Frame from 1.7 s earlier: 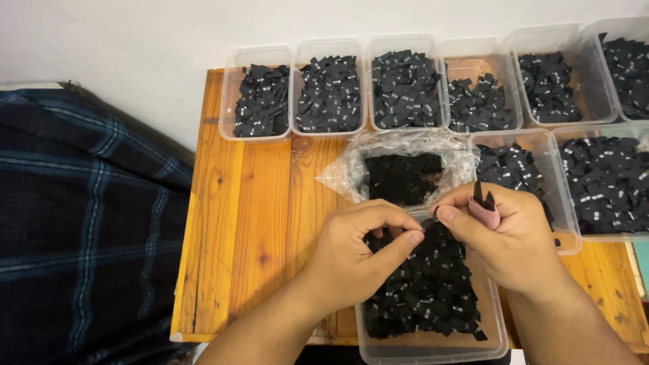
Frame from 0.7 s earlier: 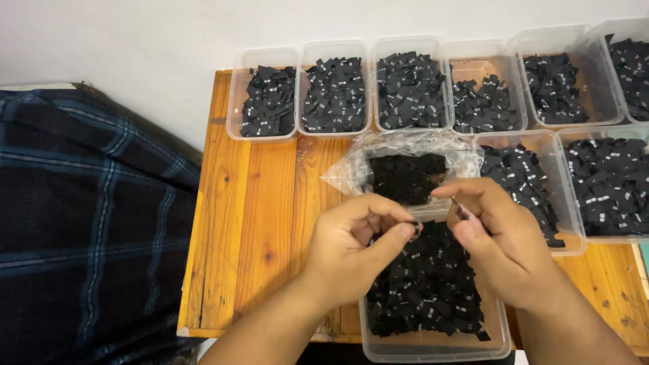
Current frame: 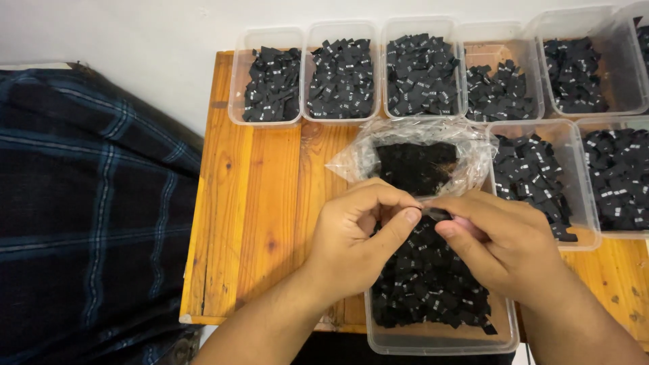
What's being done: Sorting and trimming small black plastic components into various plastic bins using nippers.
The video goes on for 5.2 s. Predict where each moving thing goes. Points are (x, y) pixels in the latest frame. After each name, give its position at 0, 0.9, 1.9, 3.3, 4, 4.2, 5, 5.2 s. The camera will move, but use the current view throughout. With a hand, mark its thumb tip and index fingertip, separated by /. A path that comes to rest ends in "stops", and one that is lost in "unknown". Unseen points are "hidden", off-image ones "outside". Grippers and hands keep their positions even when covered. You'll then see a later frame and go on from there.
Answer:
pink-handled nippers: (453, 218) (452, 219) (448, 190) (481, 201) (481, 216) (486, 212) outside outside
small black label piece: (424, 210) (424, 212) (406, 196) (417, 207) (433, 200) (441, 199) outside outside
left hand: (415, 209)/(418, 213) (419, 214)/(421, 216) (402, 200)/(407, 195) (411, 211)/(412, 206) (421, 218)/(437, 207) (427, 223)/(447, 207) (404, 202)/(418, 197) (396, 198)/(406, 189)
right hand: (442, 224)/(430, 204) (439, 226)/(426, 205) (444, 197)/(446, 175) (458, 195)/(457, 183) (445, 213)/(443, 208) (450, 211)/(452, 211) outside outside

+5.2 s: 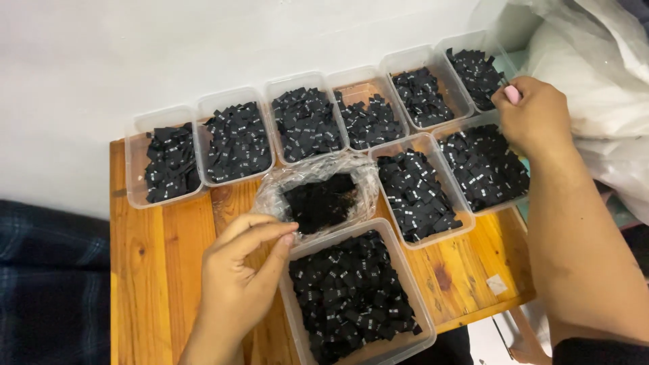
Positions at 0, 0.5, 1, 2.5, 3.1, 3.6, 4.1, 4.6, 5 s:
pink-handled nippers: (511, 92) (494, 96) (353, 270) (350, 276) (358, 262) (374, 240) (382, 232) (380, 230) (385, 224)
small black label piece: hidden hidden hidden hidden hidden (339, 255) (334, 242) (338, 242) (340, 238)
left hand: (292, 238)/(298, 228) (286, 230)/(292, 224) (271, 225)/(273, 219) (307, 240)/(320, 231) (300, 236)/(310, 227) (331, 263)/(334, 253) (322, 252)/(319, 245) (327, 252)/(320, 239) (325, 250)/(316, 235)
right hand: (500, 97)/(501, 104) (486, 100)/(492, 77) (342, 271)/(350, 272) (356, 281)/(346, 271) (350, 272)/(322, 255) (348, 258)/(344, 234) (351, 244)/(344, 232) (350, 241)/(349, 240) (356, 234)/(356, 234)

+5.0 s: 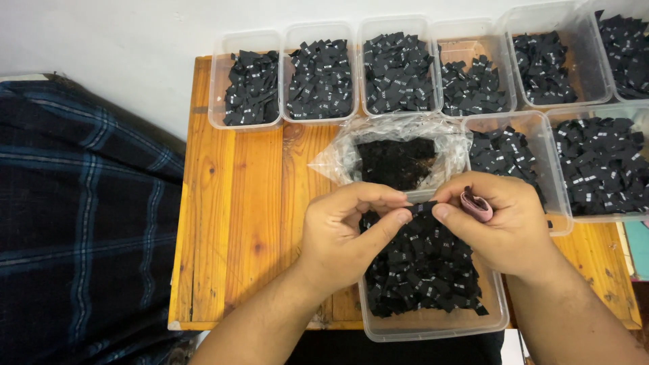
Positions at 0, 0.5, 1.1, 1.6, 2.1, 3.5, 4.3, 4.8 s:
pink-handled nippers: (476, 205) (476, 202) (476, 201) (476, 196) (465, 203) (464, 217) (464, 212) (448, 208)
small black label piece: (423, 207) (422, 205) (422, 205) (425, 197) (418, 210) (417, 212) (419, 211) (407, 204)
left hand: (409, 216)/(403, 197) (405, 212)/(405, 199) (403, 208)/(406, 196) (423, 225)/(415, 193) (410, 212)/(419, 205) (409, 217)/(416, 209) (416, 217)/(415, 206) (401, 212)/(401, 200)
right hand: (437, 208)/(438, 208) (438, 206)/(439, 209) (439, 205)/(440, 208) (439, 195)/(434, 198) (431, 209)/(428, 210) (423, 214)/(425, 204) (428, 215)/(427, 212) (442, 211)/(417, 198)

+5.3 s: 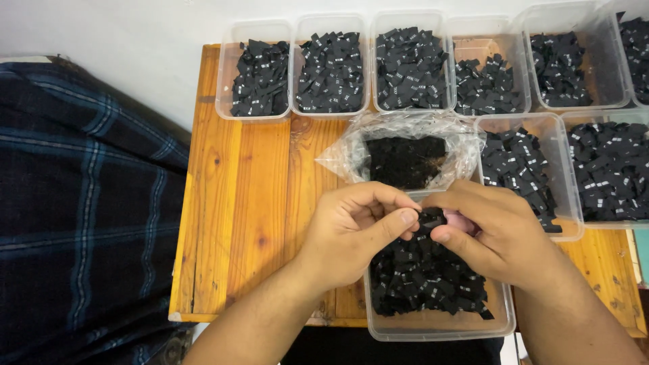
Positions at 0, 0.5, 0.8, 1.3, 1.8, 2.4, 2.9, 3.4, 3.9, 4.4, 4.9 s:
right hand: (434, 231)/(422, 209) (433, 241)/(422, 217) (431, 244)/(424, 220) (431, 237)/(427, 229) (434, 231)/(430, 221) (433, 225)/(432, 208) (434, 226)/(431, 208) (436, 225)/(431, 207) (436, 225)/(432, 209) (434, 226)/(431, 213) (434, 223)/(432, 214)

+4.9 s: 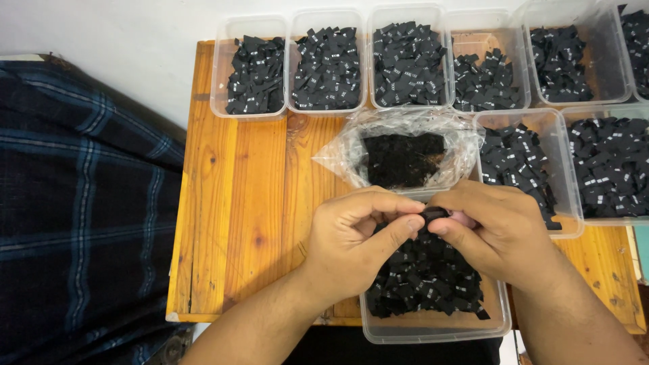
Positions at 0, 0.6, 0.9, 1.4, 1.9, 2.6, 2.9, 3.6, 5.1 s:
pink-handled nippers: (454, 216) (454, 214) (452, 208) (446, 200) (459, 185) (445, 200) (467, 209) (473, 208) (440, 222)
small black label piece: (425, 215) (423, 210) (420, 205) (411, 194) (393, 187) (387, 193) (415, 209) (426, 214) (416, 213)
left hand: (421, 222)/(422, 210) (418, 215)/(423, 201) (416, 213)/(420, 198) (408, 201)/(409, 191) (394, 195)/(396, 171) (384, 193)/(386, 202) (409, 211)/(412, 215) (423, 222)/(424, 220) (409, 215)/(411, 215)
right hand: (431, 221)/(430, 212) (433, 219)/(430, 210) (431, 212)/(430, 205) (426, 202)/(425, 196) (440, 186)/(445, 164) (446, 209)/(428, 191) (432, 220)/(436, 211) (435, 219)/(437, 224) (435, 234)/(431, 233)

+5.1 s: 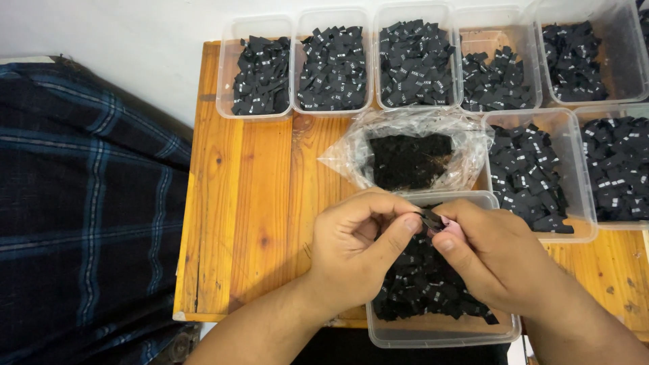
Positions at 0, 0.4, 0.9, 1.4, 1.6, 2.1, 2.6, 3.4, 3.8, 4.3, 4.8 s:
pink-handled nippers: (446, 225) (445, 225) (445, 226) (444, 225) (444, 225) (444, 226) (444, 226) (443, 226) (440, 225) (430, 212) (436, 201)
small black label piece: (422, 216) (422, 217) (422, 216) (422, 217) (423, 217) (423, 218) (424, 219) (425, 223) (423, 221) (416, 209) (418, 202)
left hand: (414, 218)/(416, 218) (414, 219)/(416, 217) (415, 219)/(417, 219) (415, 218)/(417, 220) (416, 219)/(418, 219) (417, 220)/(418, 220) (418, 220)/(420, 222) (419, 223)/(421, 228) (418, 222)/(417, 227) (412, 212)/(412, 214) (411, 208)/(411, 202)
right hand: (441, 237)/(437, 236) (439, 238)/(437, 235) (439, 238)/(441, 238) (438, 236)/(446, 240) (439, 235)/(443, 238) (438, 235)/(441, 238) (440, 234)/(443, 238) (440, 238)/(440, 238) (437, 233)/(445, 239) (430, 221)/(447, 235) (441, 208)/(446, 224)

